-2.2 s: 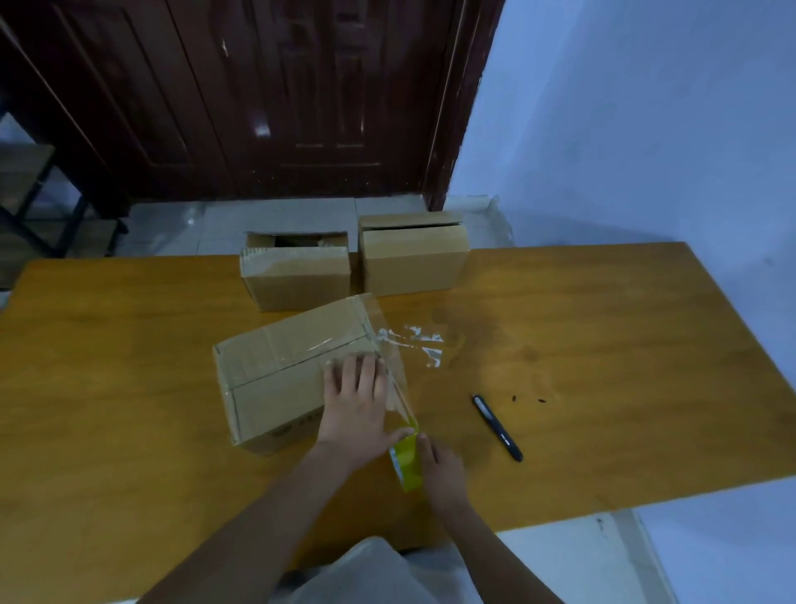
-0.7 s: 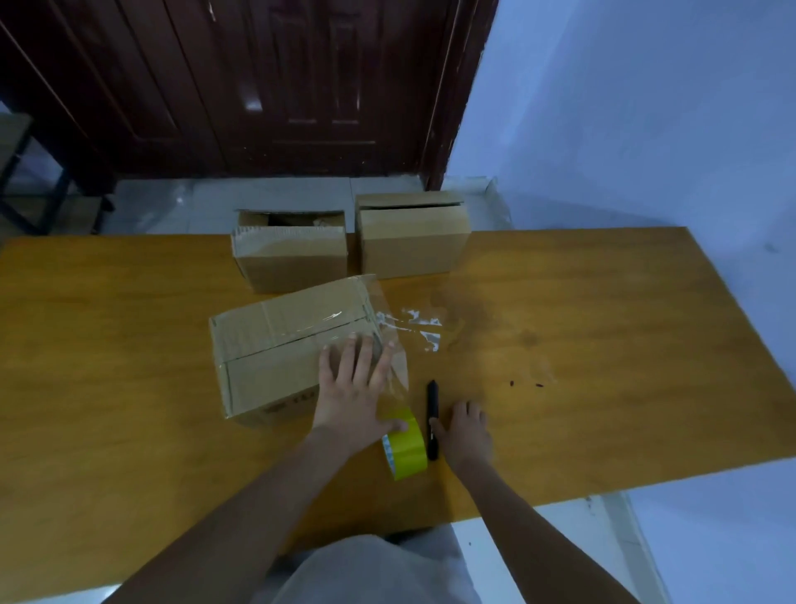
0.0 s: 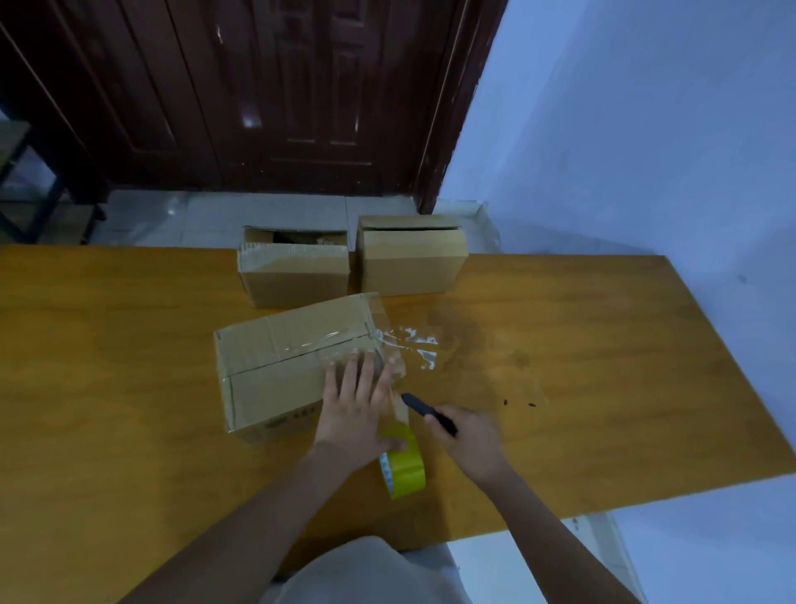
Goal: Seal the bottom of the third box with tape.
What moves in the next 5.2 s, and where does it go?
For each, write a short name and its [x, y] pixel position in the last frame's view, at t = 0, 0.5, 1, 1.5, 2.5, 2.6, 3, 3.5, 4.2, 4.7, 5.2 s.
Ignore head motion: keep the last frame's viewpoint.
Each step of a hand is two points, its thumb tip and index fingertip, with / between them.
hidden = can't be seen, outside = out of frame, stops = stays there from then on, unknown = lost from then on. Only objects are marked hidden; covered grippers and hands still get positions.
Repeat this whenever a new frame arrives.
yellow tape roll: [402, 462] [402, 463] [403, 463] [402, 464] [404, 462] [404, 461] [406, 460] [440, 456] [433, 465] [432, 448] [432, 448]
black utility knife: [432, 415] [418, 414] [422, 416] [456, 410] [460, 430] stops
left hand: [413, 435]/[388, 351] [410, 452]/[384, 357] [412, 438]/[384, 350] [415, 439]/[386, 350] [406, 451]/[381, 365] [387, 452]/[386, 374] [348, 438]/[375, 374] [344, 406]/[378, 373] [337, 430]/[365, 386] [353, 361]/[357, 339] [338, 357]/[324, 321]
right hand: [428, 413]/[431, 423] [414, 410]/[421, 421] [417, 412]/[427, 431] [452, 406]/[460, 425] [403, 420]/[398, 420] [404, 420]/[401, 421] [408, 417]/[405, 419] [448, 409]/[436, 409] [418, 426]/[409, 412] [443, 371]/[436, 360] [370, 342]/[367, 321]

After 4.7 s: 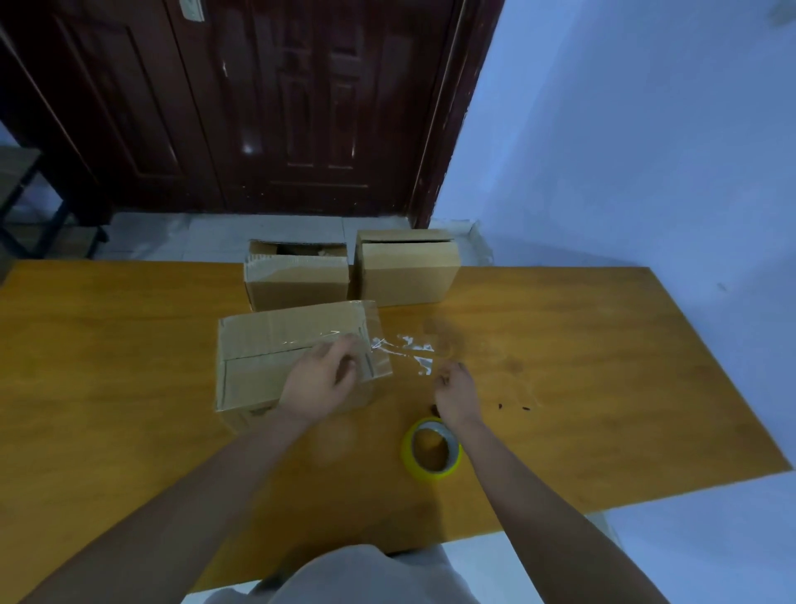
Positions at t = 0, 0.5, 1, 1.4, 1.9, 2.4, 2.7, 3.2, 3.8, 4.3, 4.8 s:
left hand: [354, 360]/[358, 341] [340, 356]/[326, 326] stops
right hand: [439, 373]/[432, 364] [369, 345]/[366, 326] [365, 329]/[353, 342] [375, 304]/[364, 277] [363, 305]/[352, 310] [366, 319]/[359, 317] [383, 328]/[371, 318] [374, 365]/[364, 351] [366, 385]/[385, 394] [372, 379]/[380, 377] [390, 397]/[390, 378]

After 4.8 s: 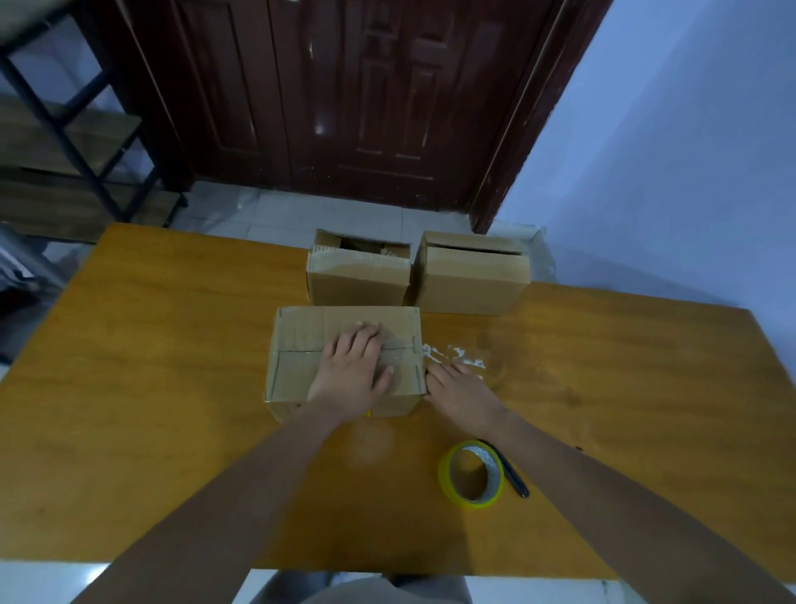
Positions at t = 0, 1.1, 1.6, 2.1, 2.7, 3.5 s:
large printed cardboard box: [346, 361] [345, 364] [366, 374] [389, 384] [378, 393] [382, 344]
left hand: [393, 366]/[380, 331] [268, 299]/[243, 303] unknown
right hand: [435, 412]/[438, 394] [431, 314]/[429, 341] unknown

